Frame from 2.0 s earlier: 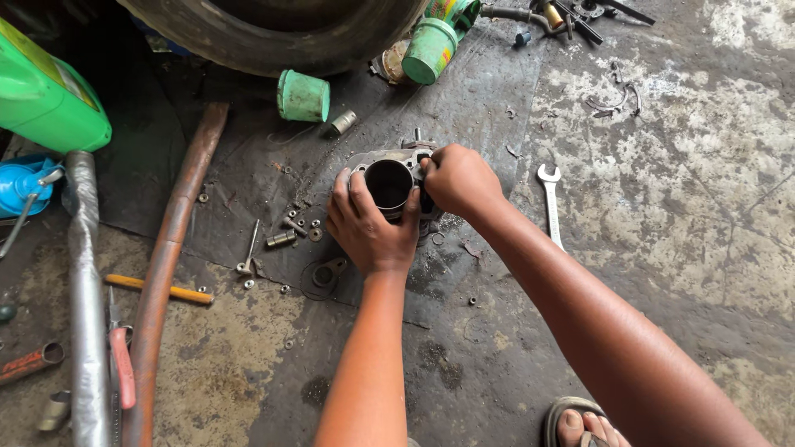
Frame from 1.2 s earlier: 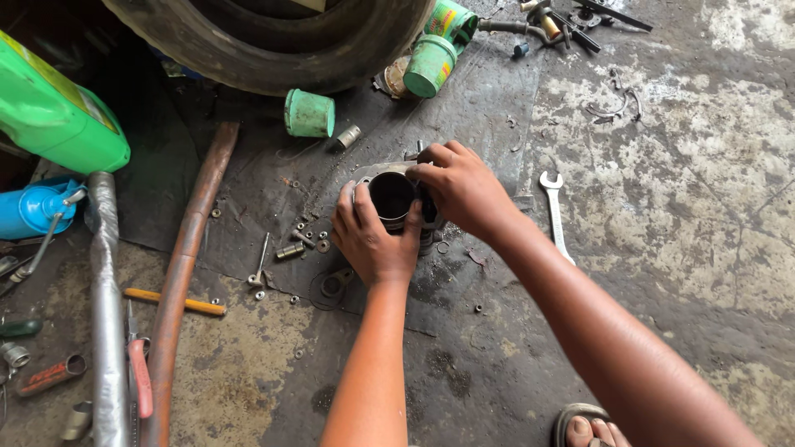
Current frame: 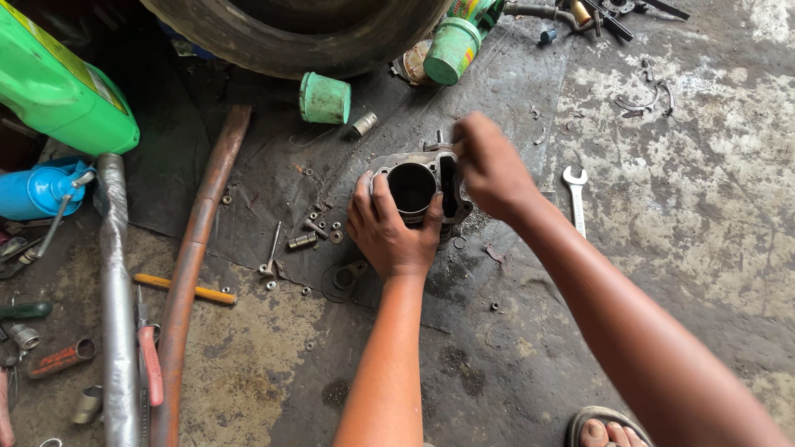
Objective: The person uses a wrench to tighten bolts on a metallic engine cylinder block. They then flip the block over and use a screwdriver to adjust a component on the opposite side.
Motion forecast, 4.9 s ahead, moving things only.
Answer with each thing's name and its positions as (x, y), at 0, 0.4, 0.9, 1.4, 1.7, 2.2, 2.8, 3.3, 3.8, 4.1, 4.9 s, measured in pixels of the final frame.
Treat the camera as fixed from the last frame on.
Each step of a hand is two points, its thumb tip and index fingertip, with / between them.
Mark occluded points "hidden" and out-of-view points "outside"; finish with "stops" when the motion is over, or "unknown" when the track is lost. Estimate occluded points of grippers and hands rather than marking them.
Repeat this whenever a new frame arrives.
metal engine cylinder block: (420, 190) (421, 189) (420, 181) (410, 203) (413, 204) (407, 208) (409, 214) (402, 211) (410, 215) stops
flat metal scraper blade: hidden (523, 198) (525, 167) (460, 192) (441, 217) (439, 212) (426, 186) (421, 174) (430, 188) (426, 188) (434, 187)
left hand: (439, 194)/(380, 171) (442, 192)/(381, 170) (438, 179)/(385, 155) (424, 215)/(379, 149) (417, 222)/(374, 169) (411, 228)/(370, 179) (409, 231)/(373, 184) (406, 230)/(367, 181) (410, 234)/(371, 183) stops
right hand: (457, 149)/(461, 139) (553, 214)/(535, 181) (534, 186)/(537, 170) (463, 193)/(475, 195) (443, 224)/(460, 231) (440, 220)/(454, 232) (428, 185)/(442, 182) (429, 172)/(441, 171) (433, 176)/(441, 177) (434, 187)/(444, 185) (431, 188)/(452, 175)

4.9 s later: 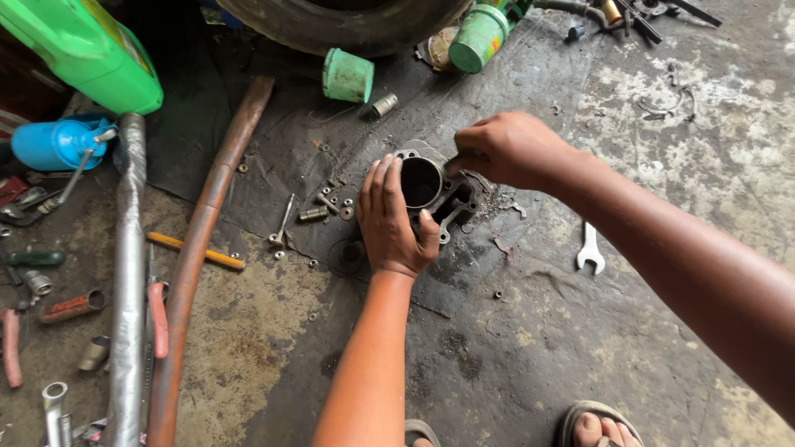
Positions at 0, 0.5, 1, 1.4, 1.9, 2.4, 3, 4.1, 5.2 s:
flat metal scraper blade: (453, 165) (448, 163) (449, 166) (452, 166) (449, 167) (445, 169) (487, 150) hidden (493, 187)
left hand: (426, 210)/(395, 158) (423, 209)/(392, 156) (423, 209)/(390, 155) (421, 210)/(391, 157) (423, 209)/(393, 156) (421, 208)/(392, 157) (420, 209)/(395, 158) (418, 204)/(391, 151) (419, 190)/(389, 144)
right hand: (450, 166)/(472, 155) (442, 170)/(466, 160) (448, 169)/(469, 165) (450, 168)/(469, 169) (444, 163)/(475, 164) (443, 168)/(472, 173) (487, 138)/(490, 162) (462, 163)/(464, 164) (482, 186)/(496, 178)

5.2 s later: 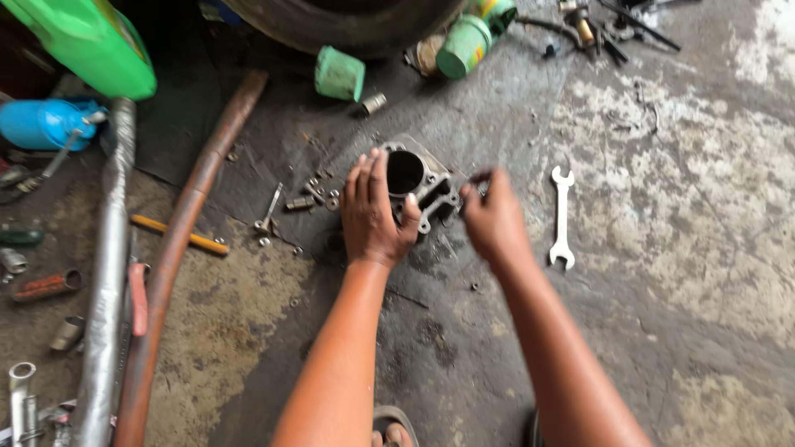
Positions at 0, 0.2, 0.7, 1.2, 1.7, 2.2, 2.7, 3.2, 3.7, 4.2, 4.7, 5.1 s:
flat metal scraper blade: (477, 190) (444, 198) (447, 199) (443, 198) (444, 194) (443, 190) (447, 191) stops
left hand: (409, 188)/(382, 143) (405, 171)/(402, 148) (401, 166)/(397, 144) (397, 172)/(389, 148) (395, 173)/(386, 152) (396, 173)/(384, 154) (396, 170)/(385, 149) (399, 174)/(384, 152) (393, 173)/(384, 154) (394, 173)/(383, 152) (394, 170)/(383, 150) (392, 170)/(377, 147)
right hand: (467, 189)/(480, 181) (449, 202)/(460, 202) (449, 200)/(465, 200) (447, 201)/(459, 201) (450, 189)/(461, 201) (448, 187)/(457, 197) (451, 189)/(460, 198) (448, 187)/(456, 195) (458, 187)/(465, 197) (450, 190)/(463, 187) (450, 185)/(461, 198) (448, 187)/(455, 196)

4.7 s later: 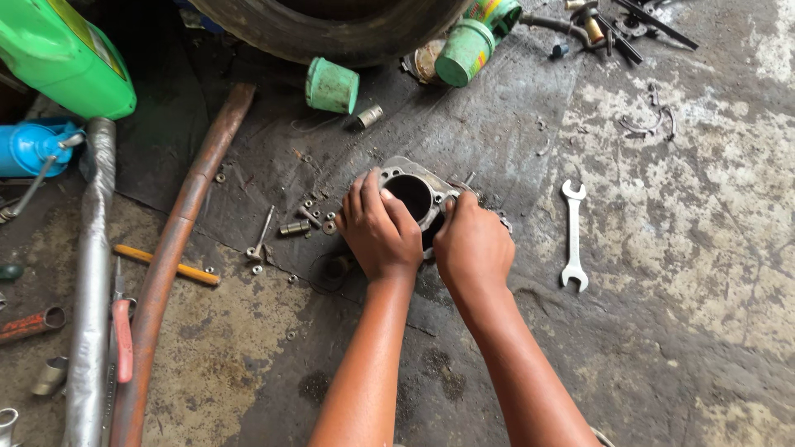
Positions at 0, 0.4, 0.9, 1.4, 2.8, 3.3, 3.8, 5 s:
flat metal scraper blade: (448, 204) (445, 204) (453, 204) (443, 205) hidden (434, 184) (432, 171) (440, 201)
right hand: (450, 204)/(462, 216) (448, 207)/(455, 215) (464, 198)/(466, 214) (444, 206)/(453, 219) (472, 208)/(480, 209) (439, 193)/(450, 195) (437, 182)/(451, 186) (440, 207)/(457, 206)

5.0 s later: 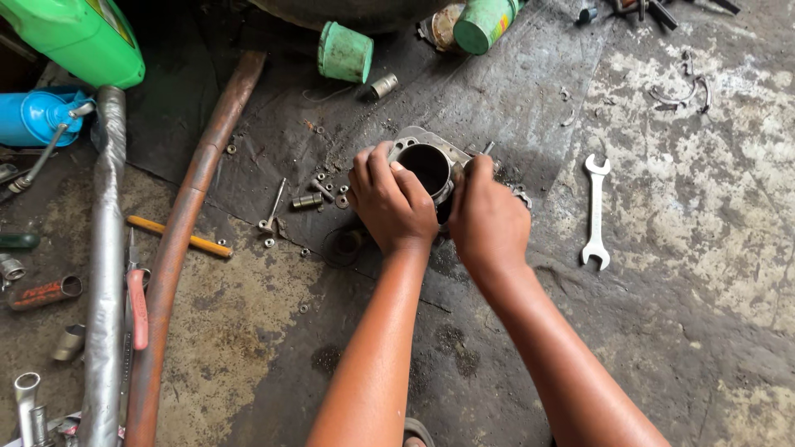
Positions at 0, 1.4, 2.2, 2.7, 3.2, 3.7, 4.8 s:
metal engine cylinder block: (429, 174) (429, 176) (434, 209) (442, 185) (444, 179) (445, 183) (465, 180)
flat metal scraper blade: (458, 171) hidden hidden (453, 161) (461, 150) (457, 146) (577, 196)
left hand: (399, 166)/(389, 143) (393, 158)/(382, 136) (428, 243)/(407, 173) (450, 210)/(431, 159) (460, 208)/(436, 140) (455, 207)/(432, 141) (471, 201)/(442, 131)
right hand: (458, 178)/(475, 177) (457, 197)/(471, 165) (461, 206)/(471, 190) (461, 172)/(470, 164) (468, 168)/(475, 160) (465, 159)/(467, 152) (575, 197)/(586, 204)

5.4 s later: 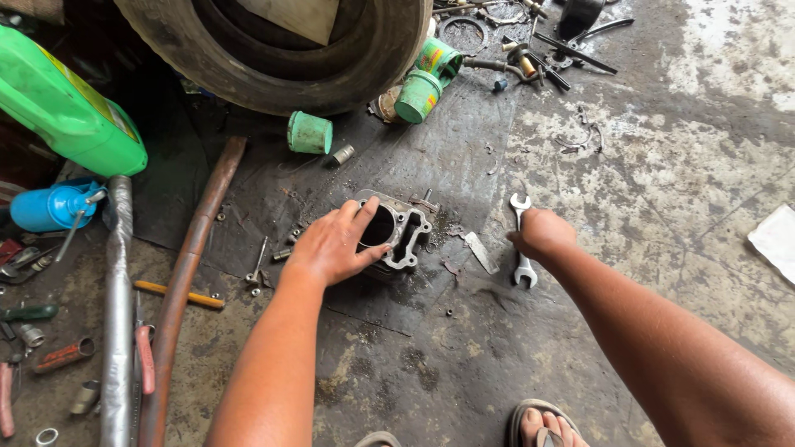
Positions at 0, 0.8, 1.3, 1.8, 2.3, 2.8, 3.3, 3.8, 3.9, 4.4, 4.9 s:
silver open-ended wrench: (522, 241) (516, 230) (514, 219) (462, 210) (392, 242) (415, 237) (399, 246) (485, 245) (506, 243) (533, 234) (533, 234)
left hand: (388, 250)/(373, 196) (395, 235)/(397, 200) (400, 244)/(369, 185) (401, 251)/(373, 188) (393, 259)/(381, 184) (390, 260)/(373, 178) (388, 256)/(366, 179) (389, 256)/(372, 182) (388, 256)/(373, 182) (345, 225)/(350, 188) (408, 200)/(342, 188)
right hand: (508, 236)/(530, 233) (519, 251)/(525, 245) (529, 232)/(537, 238) (460, 233)/(457, 243) (419, 270)/(397, 236) (429, 271)/(419, 233) (414, 279)/(409, 247) (487, 275)/(494, 255) (500, 280)/(512, 256) (473, 265)/(484, 248) (444, 212)/(441, 232)

